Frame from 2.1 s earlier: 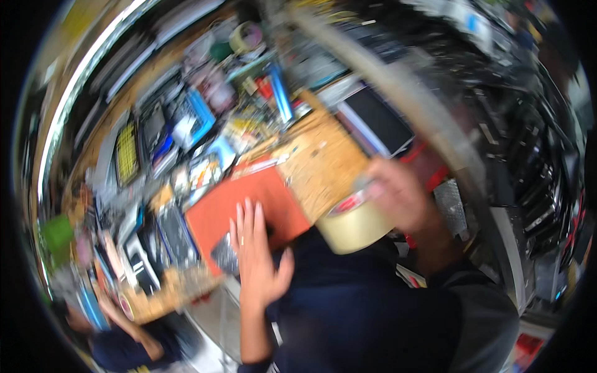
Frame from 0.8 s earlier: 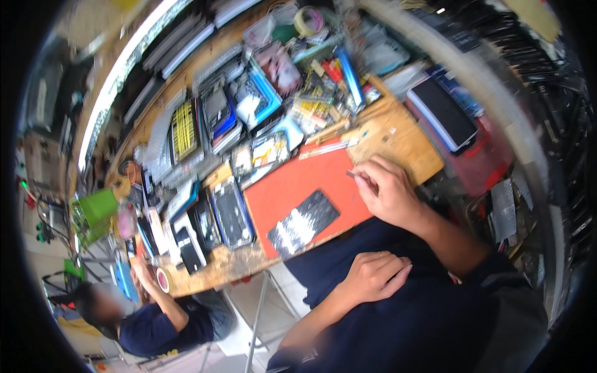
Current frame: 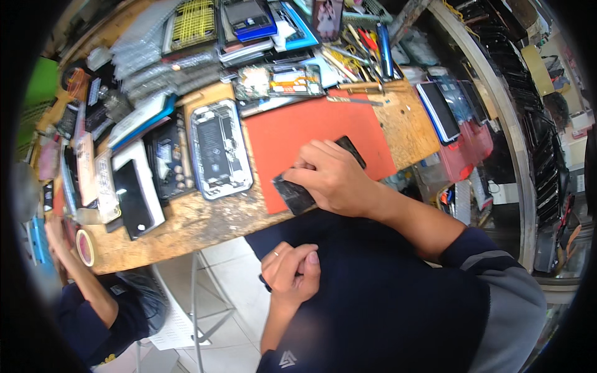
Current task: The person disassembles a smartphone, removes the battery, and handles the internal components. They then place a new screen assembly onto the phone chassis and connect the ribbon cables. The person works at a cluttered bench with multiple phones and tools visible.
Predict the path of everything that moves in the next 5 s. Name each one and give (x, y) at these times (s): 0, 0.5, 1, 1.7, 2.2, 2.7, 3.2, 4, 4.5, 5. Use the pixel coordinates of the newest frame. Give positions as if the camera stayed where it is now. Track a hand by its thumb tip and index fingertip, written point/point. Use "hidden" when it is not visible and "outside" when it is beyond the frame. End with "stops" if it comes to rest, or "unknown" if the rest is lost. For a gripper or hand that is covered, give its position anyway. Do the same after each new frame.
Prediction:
cracked phone screen with silver back and orange ribbon cable: (315, 177) (315, 177) (315, 177) (315, 177) (315, 177) (315, 177) (315, 177) (314, 178) (318, 175) (286, 144)
small razor blade: hidden hidden hidden (336, 173) (319, 159) (357, 176) (378, 157) (380, 164) (381, 167) (371, 143)
left hand: (312, 249)/(313, 247) (401, 240)/(403, 232) (451, 234)/(446, 227) (452, 234)/(446, 227) (428, 253)/(425, 250) (420, 261)/(425, 252) (368, 225)/(368, 220) (300, 219)/(302, 215) (309, 216)/(300, 195) (262, 173)/(257, 181)
right hand: (304, 179)/(292, 177) (314, 191)/(302, 190) (343, 190)/(334, 188) (348, 178)/(343, 173) (328, 163)/(321, 151) (359, 168)/(351, 161) (381, 163)/(373, 157) (325, 160)/(321, 154) (385, 169)/(377, 168) (382, 124)/(381, 112)

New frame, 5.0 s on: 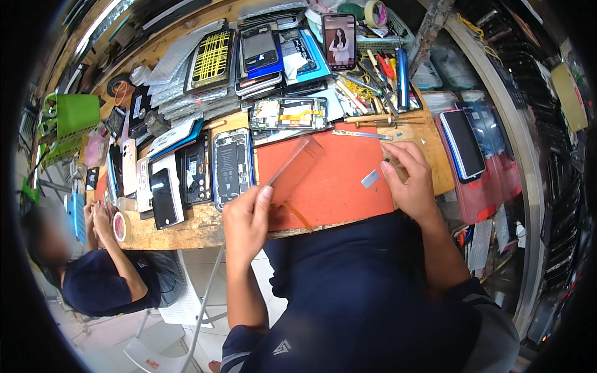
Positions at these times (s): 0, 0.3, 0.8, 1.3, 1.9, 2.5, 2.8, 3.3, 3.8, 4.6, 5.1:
cracked phone screen with silver back and orange ribbon cable: (294, 171) (287, 179) (325, 179) (336, 189) (373, 181) (344, 185) (289, 185) (302, 188) (360, 162) (341, 163) (292, 177)
left hand: (268, 195)/(266, 200) (260, 204)/(277, 195) (291, 222)/(293, 205) (315, 227)/(307, 216) (361, 228)/(346, 200) (297, 219)/(317, 199) (258, 236)/(271, 209) (236, 223)/(251, 211) (330, 206)/(325, 186) (285, 235)/(284, 239) (241, 265)/(260, 276)
right hand: (387, 159)/(387, 147) (337, 213)/(334, 201) (344, 183)/(337, 181) (356, 197)/(348, 192) (387, 195)/(383, 191) (362, 185)/(357, 183) (296, 208)/(291, 191) (295, 220)/(291, 210) (357, 191)/(351, 181) (337, 189)/(330, 179) (286, 213)/(279, 201)

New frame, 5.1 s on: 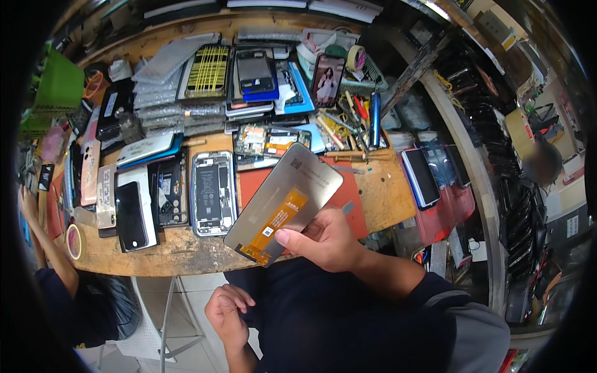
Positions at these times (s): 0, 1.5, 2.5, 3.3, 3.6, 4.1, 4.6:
cracked phone screen with silver back and orange ribbon cable: (284, 203) (385, 182) (327, 203) (305, 216) (250, 210) (286, 214) (280, 203)
small razor blade: (347, 208) (347, 208) (347, 208) (347, 208) (347, 207) (342, 210) (360, 170)
left hand: (224, 294)/(241, 305) (353, 213)/(344, 197) (301, 239)/(288, 217) (287, 249)/(287, 241) (266, 247)/(256, 232) (305, 241)/(289, 225) (305, 236)/(297, 223)
right hand: (282, 238)/(270, 226) (385, 193)/(379, 186) (325, 227)/(314, 217) (312, 233)/(299, 222) (344, 216)/(343, 202) (348, 214)/(353, 209) (353, 202)/(348, 197)

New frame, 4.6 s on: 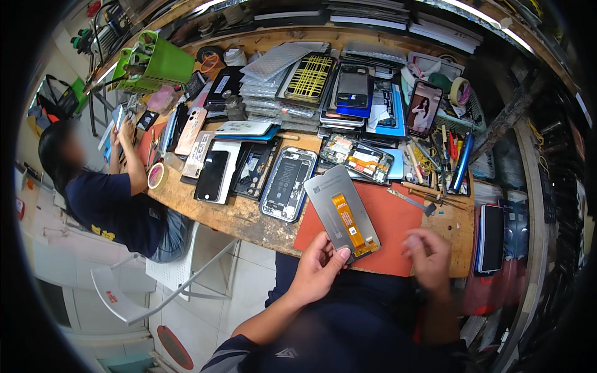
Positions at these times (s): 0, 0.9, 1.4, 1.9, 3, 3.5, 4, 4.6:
cracked phone screen with silver back and orange ribbon cable: (341, 213) (304, 139) (266, 67) (273, 58) hidden hidden hidden hidden
left hand: (349, 250)/(350, 236) (282, 165)/(288, 156) (254, 57)/(242, 49) (273, 76)/(257, 58) (340, 64)/(352, 43) (252, 240)/(250, 245) (249, 257)/(239, 264) (238, 146)/(236, 125)
right hand: (411, 239)/(409, 232) (385, 248)/(384, 241) (379, 251)/(378, 248) (377, 253)/(377, 249) (377, 251)/(380, 245) (379, 254)/(379, 251) (380, 247)/(379, 248) (383, 246)/(383, 244)

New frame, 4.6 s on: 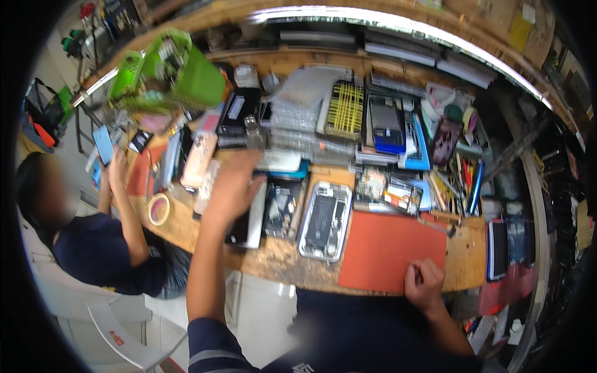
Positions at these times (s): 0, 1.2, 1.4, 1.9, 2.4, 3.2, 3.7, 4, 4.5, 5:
flat white box with a black phone screen on top: (247, 219) (247, 219) (247, 219) (244, 212) (257, 225) (306, 213) (306, 213) (306, 213) (299, 211) (307, 213)
left hand: (261, 179)/(259, 157) (305, 254)/(299, 242) (316, 255)/(311, 243) (263, 246)/(217, 226) (286, 257)/(248, 251) (362, 254)/(360, 248) (381, 266)/(380, 263) (384, 270)/(384, 267) stops
right hand: (412, 269)/(412, 268) (406, 274)/(409, 272) (412, 267)/(413, 266) (414, 262)/(414, 262) (411, 264)/(413, 265) (399, 277)/(403, 274) (406, 238)/(409, 231) (349, 229)/(350, 215) (312, 237)/(314, 199) (341, 237)/(342, 196)

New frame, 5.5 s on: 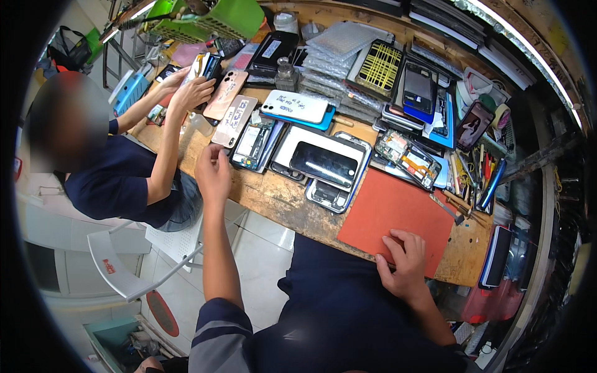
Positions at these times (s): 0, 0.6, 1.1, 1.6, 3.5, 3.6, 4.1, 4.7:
gold iPhone with handwritten labels: (234, 120) (236, 117) (236, 116) (237, 120) (294, 139) (291, 143) (298, 142) (306, 137)
left hand: (224, 152)/(221, 150) (234, 141)/(221, 127) (236, 142)/(221, 123) (228, 127)/(222, 119) (307, 158)/(297, 140) (305, 159)/(295, 142) (312, 161)/(302, 144) (318, 158)/(308, 140)

